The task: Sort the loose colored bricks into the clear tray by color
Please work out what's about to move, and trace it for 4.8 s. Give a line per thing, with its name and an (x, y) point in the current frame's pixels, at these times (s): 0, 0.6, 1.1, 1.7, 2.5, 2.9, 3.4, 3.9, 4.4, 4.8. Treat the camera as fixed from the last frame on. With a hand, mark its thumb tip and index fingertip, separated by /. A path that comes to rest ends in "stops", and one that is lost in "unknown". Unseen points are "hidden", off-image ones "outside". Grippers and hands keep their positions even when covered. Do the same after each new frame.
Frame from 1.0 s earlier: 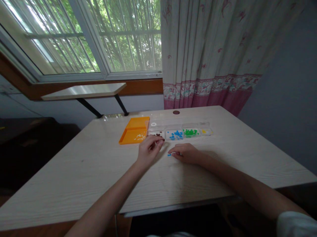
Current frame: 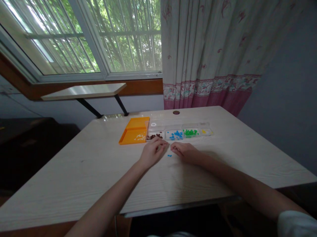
small yellow brick: hidden hidden hidden hidden (171, 149) (172, 148) (175, 143) (185, 135) (194, 129) (204, 130)
left hand: (165, 145)/(168, 144) (172, 151)/(171, 152) (171, 150)/(170, 152) (170, 152)/(171, 151) (170, 150)/(170, 150) (170, 149)/(170, 150) (170, 151)/(170, 151) (170, 157)/(172, 156) (170, 156)/(172, 157) (169, 150)/(171, 152)
right hand: (174, 151)/(171, 150) (173, 151)/(172, 149) (174, 151)/(172, 150) (171, 151)/(171, 152) (173, 150)/(172, 150) (174, 150)/(172, 149) (177, 145)/(176, 145) (186, 135)/(185, 134) (195, 129)/(194, 128) (206, 128)/(206, 128)

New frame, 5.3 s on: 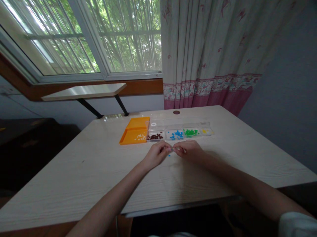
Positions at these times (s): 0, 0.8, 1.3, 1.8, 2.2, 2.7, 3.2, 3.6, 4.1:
small blue brick: (172, 148) (174, 151) (172, 149) (173, 150) (182, 140) (184, 136) (184, 136) (183, 134) hidden
small blue brick: (169, 155) (169, 155) (169, 155) (169, 155) hidden hidden hidden hidden (176, 140)
left hand: (171, 149)/(171, 151) (172, 152)/(172, 152) (171, 151)/(171, 150) (172, 152)/(172, 152) (169, 155)/(170, 155) (169, 155)/(170, 156) (168, 156)/(170, 156) (168, 155)/(170, 155) (169, 151)/(170, 151)
right hand: (176, 150)/(174, 149) (176, 152)/(175, 151) (176, 151)/(174, 149) (175, 151)/(174, 151) (183, 141)/(182, 140) (186, 137)/(185, 136) (186, 137)/(185, 136) (184, 134)/(183, 133) (178, 142)/(176, 141)

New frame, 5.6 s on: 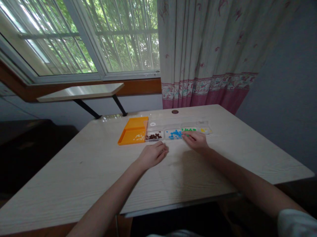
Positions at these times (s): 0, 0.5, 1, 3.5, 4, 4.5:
orange hinged plastic box: (134, 130) (134, 130) (134, 130) (124, 136) (123, 145) (123, 148)
left hand: (166, 152)/(166, 152) (166, 152)/(166, 152) (166, 152)/(166, 153) (115, 133)/(116, 133) (112, 146)/(109, 142) (113, 147)/(109, 141)
right hand: (183, 136)/(182, 134) (183, 136)/(181, 135) (182, 134)/(181, 133) (181, 149)/(179, 150) (170, 158)/(168, 159) (138, 138)/(137, 134)

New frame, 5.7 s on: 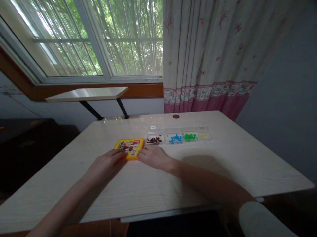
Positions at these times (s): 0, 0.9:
orange hinged plastic box: (129, 149) (130, 137)
left hand: (125, 162)/(128, 155) (128, 147)/(128, 142)
right hand: (141, 157)/(141, 156) (139, 144)/(137, 142)

